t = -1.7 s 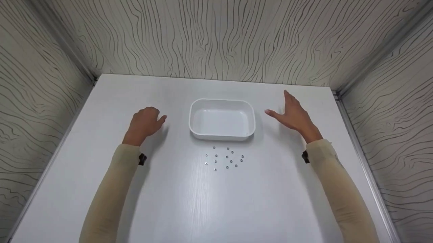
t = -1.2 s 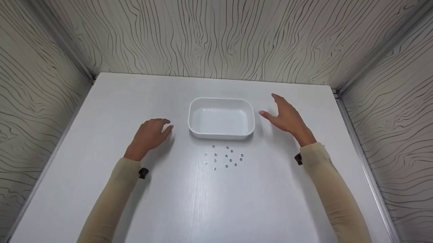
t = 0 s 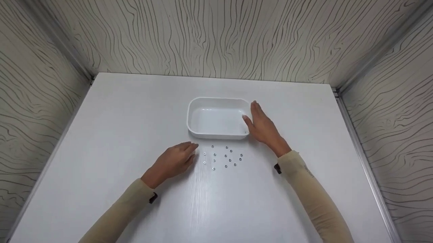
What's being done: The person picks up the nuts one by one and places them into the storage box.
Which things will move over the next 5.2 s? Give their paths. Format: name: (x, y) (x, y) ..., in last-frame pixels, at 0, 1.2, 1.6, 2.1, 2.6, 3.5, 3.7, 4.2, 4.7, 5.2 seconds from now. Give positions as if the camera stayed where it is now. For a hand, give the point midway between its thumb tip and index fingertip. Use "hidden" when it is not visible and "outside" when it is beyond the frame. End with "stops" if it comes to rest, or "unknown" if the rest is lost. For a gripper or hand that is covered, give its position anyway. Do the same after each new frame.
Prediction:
left hand: (201, 156) (207, 170) (207, 169) (208, 169) (210, 169) (215, 158) (219, 154) (225, 142) (227, 134) (226, 125)

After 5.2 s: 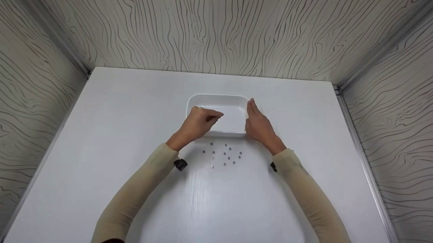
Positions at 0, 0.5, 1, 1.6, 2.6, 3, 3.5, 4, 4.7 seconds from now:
left hand: (226, 123) (224, 114) (223, 113) (221, 115) (220, 112) (221, 112) (224, 121) (225, 130) (215, 145)

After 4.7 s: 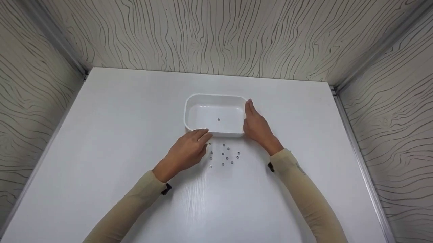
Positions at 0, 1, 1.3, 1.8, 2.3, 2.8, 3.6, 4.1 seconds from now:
left hand: (213, 145) (206, 159) stops

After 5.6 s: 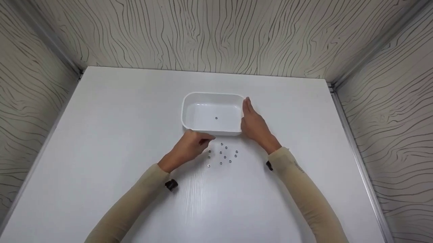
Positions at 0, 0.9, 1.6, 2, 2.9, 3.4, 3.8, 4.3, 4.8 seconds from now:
left hand: (217, 146) (219, 129) (218, 115) (218, 112) (215, 112) (216, 110) (219, 111) (224, 121) (225, 135)

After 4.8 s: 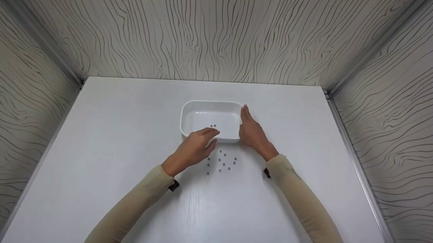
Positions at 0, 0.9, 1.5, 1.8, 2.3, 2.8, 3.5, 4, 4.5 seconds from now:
left hand: (223, 143) (217, 172) (212, 176) (212, 177) (212, 178) (213, 177) (213, 169) (217, 166) (219, 156)

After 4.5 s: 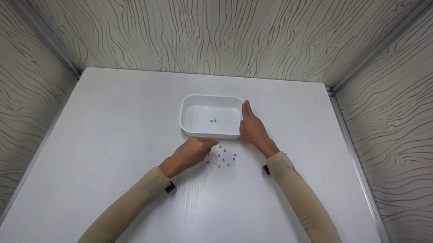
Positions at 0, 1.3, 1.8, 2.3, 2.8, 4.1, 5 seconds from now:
left hand: (219, 152) (215, 117) (214, 114) (210, 115) (208, 114) (218, 122) (216, 149)

